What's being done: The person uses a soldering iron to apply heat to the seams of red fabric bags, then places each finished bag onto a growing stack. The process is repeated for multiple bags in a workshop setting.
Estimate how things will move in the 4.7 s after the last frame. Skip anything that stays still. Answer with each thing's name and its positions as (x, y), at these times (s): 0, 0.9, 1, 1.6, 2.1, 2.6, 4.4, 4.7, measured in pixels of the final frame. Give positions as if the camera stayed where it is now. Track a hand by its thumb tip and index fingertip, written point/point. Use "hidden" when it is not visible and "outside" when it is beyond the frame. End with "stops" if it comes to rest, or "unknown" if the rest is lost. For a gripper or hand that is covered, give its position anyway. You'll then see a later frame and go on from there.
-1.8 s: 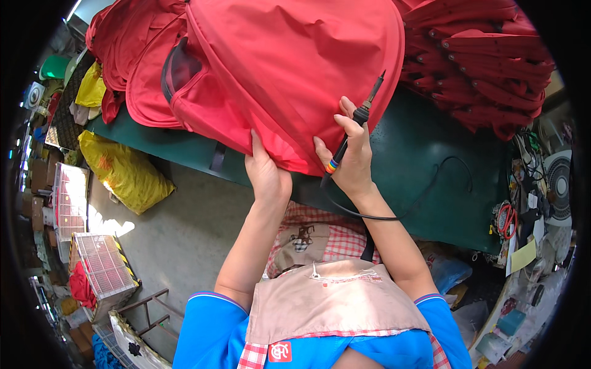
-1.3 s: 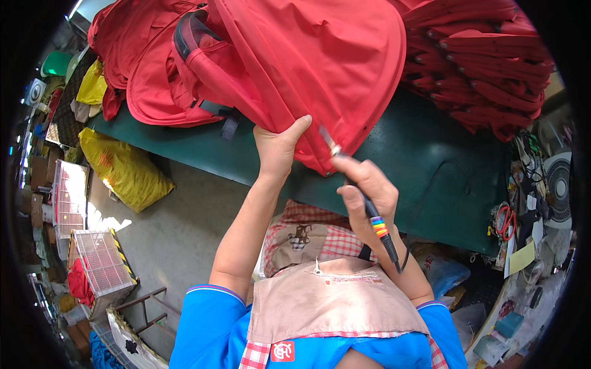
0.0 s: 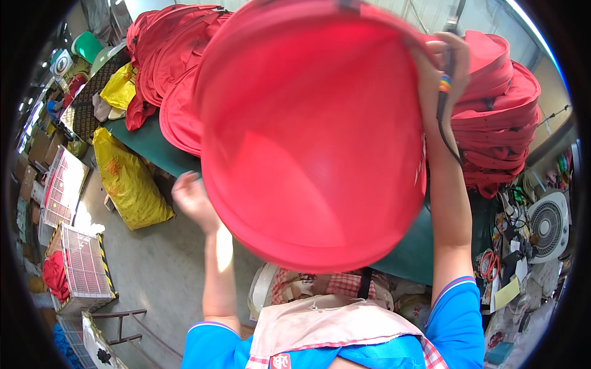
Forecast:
soldering iron with rainbow band: (448, 63) (410, 154) (418, 173) (357, 242) (405, 216) (415, 183) (449, 237) (445, 230)
red fabric bag with bear print: (312, 138) (317, 126) (315, 129) (316, 131) (318, 129) (313, 128) (371, 70) (368, 80)
left hand: (205, 180)/(184, 173) (327, 195)/(318, 173) (328, 192)/(318, 171) (327, 192)/(316, 174) (332, 194)/(322, 173) (317, 185)/(312, 173) (390, 86)/(388, 81) (369, 102)/(364, 83)
right hand: (412, 45)/(433, 37) (395, 153)/(402, 145) (397, 168)/(409, 159) (344, 237)/(340, 229) (385, 201)/(382, 200) (393, 182)/(408, 168) (455, 232)/(444, 227) (449, 222)/(436, 217)

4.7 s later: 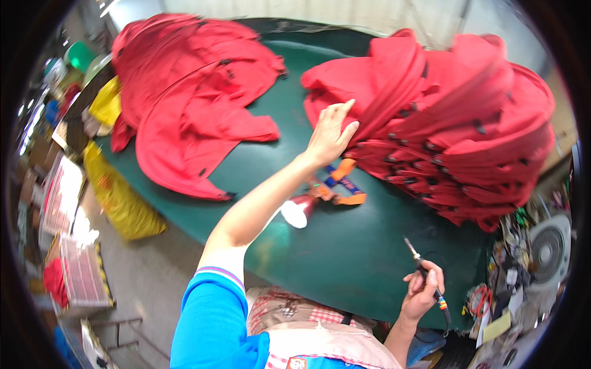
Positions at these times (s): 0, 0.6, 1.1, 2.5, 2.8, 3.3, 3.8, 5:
soldering iron with rainbow band: (428, 279) (287, 200) (306, 215) (332, 298) (331, 283) (341, 261) (349, 233) (315, 286)
red fabric bag with bear print: (194, 138) (192, 117) (210, 157) (241, 177) (241, 178) (237, 179) (267, 187) (260, 193)
left hand: (351, 127)/(346, 103) (189, 147)/(189, 149) (287, 237)/(267, 223) (289, 232)/(282, 209) (290, 231)/(281, 210) (290, 234)/(284, 215) (263, 242)/(256, 222) (288, 226)/(277, 209)
right hand: (434, 270)/(421, 263) (278, 197)/(278, 187) (286, 201)/(284, 189) (320, 287)/(316, 273) (316, 269)/(312, 262) (321, 256)/(311, 262) (335, 220)/(340, 206) (300, 270)/(289, 261)

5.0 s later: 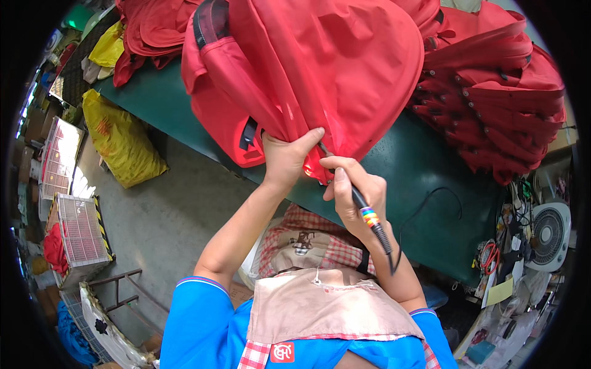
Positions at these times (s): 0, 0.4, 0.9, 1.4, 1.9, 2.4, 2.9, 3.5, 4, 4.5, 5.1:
soldering iron with rainbow band: (354, 192) (428, 46) outside (368, 45) (396, 116) (357, 209) (409, 166) (361, 193) (352, 174) (446, 196) (454, 204)
red fabric bag with bear print: (300, 78) (300, 86) (293, 97) (276, 65) (293, 69) (287, 68) (294, 72) (300, 63) (298, 61) (321, 52) (405, 21)
left hand: (321, 128)/(309, 110) (318, 163)/(299, 130) (167, 142)/(149, 139) (256, 130)/(273, 109) (314, 145)/(302, 118) (312, 141)/(301, 122) (321, 144)/(311, 125) (302, 120)/(301, 109) (308, 119)/(307, 117) (374, 128)/(367, 113) (416, 51)/(410, 54)
right hand: (340, 169)/(324, 162) (400, 28)/(392, 20) unknown

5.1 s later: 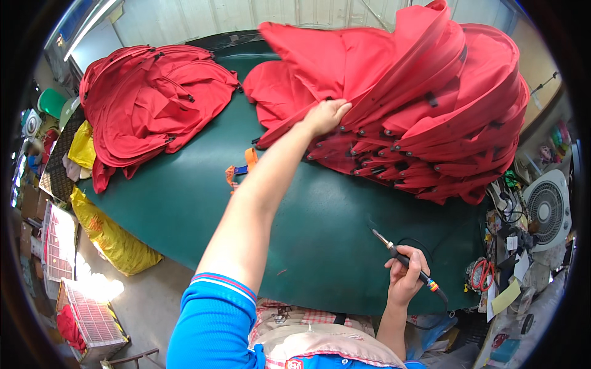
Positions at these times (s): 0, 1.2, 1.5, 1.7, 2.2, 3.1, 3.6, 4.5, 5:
soldering iron with rainbow band: (410, 264) (310, 211) (285, 209) (262, 226) (260, 229) (273, 236) (308, 268) (304, 182) (326, 258)
red fabric bag with bear print: (337, 69) (319, 86) stops
red fabric bag with bear print: (157, 106) (150, 127) (148, 158) (143, 179) (152, 178) (134, 189) (218, 191) (202, 192) (197, 193)
pile of red fabric bags: (152, 111) (152, 125) (152, 154) (150, 173) (114, 187) stops
left hand: (349, 106)/(346, 109) (160, 159)/(164, 146) (165, 205)/(171, 189) (164, 235)/(172, 218) (164, 221)/(146, 232) (153, 231)/(140, 228) (309, 278)/(292, 241) (216, 234)/(223, 216) (260, 242)/(251, 218)
right hand: (417, 253)/(397, 251) (315, 197)/(305, 206) (285, 207)/(281, 199) (249, 219)/(246, 205) (251, 226)/(246, 221) (259, 222)/(259, 217) (283, 249)/(301, 234) (272, 171)/(285, 166) (314, 252)/(319, 218)

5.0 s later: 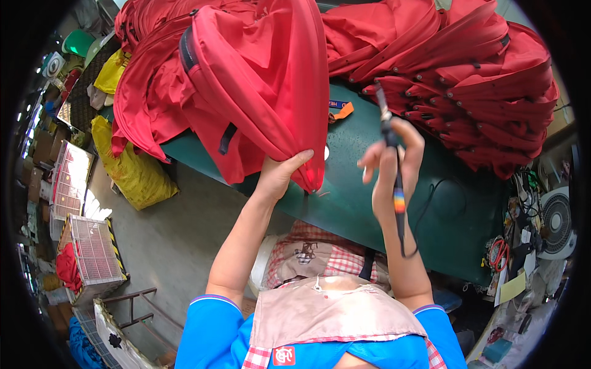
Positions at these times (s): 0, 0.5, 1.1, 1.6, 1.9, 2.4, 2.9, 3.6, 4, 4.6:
soldering iron with rainbow band: (393, 161) (356, 195) (385, 163) (380, 167) (384, 166) stops
red fabric bag with bear print: (259, 88) (263, 91) (292, 98) (282, 91) stops
left hand: (311, 152)/(302, 131) (314, 153)/(302, 134) (351, 170)/(334, 145) (315, 157)/(308, 143) (308, 163)/(299, 142) (287, 155)/(293, 141) (312, 165)/(296, 138) stops
right hand: (387, 148)/(389, 124) (337, 175)/(332, 168) (362, 146)/(378, 128) (370, 141)/(385, 130) (370, 143)/(386, 133) (369, 148)/(387, 136) (367, 147)/(383, 135) stops

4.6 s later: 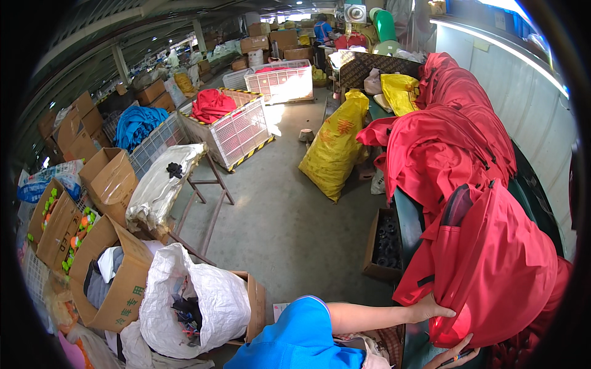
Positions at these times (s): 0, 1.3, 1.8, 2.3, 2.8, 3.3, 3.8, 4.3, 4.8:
soldering iron with rainbow band: (462, 355) (462, 355) (459, 358) (455, 348) (457, 365) (441, 367) (489, 364) (541, 239) hidden
red fabric bag with bear print: (485, 264) (484, 265) (486, 266) (480, 265) (489, 278) (492, 282) (486, 275) (476, 280) (485, 262)
left hand: (452, 314)/(456, 289) (453, 314)/(455, 288) (454, 314)/(457, 290) (446, 304)/(452, 285) (461, 309)/(470, 284) (469, 314)/(477, 290) (463, 315)/(465, 303) (417, 349)/(453, 312) (441, 241)/(441, 211)
right hand: (468, 338)/(478, 339) (469, 336)/(479, 338) (468, 339)/(477, 340) (463, 330)/(471, 334) (465, 353)/(470, 354) (450, 353)/(455, 342) (500, 351)/(493, 342) (534, 298)/(538, 290) (534, 300)/(540, 293)

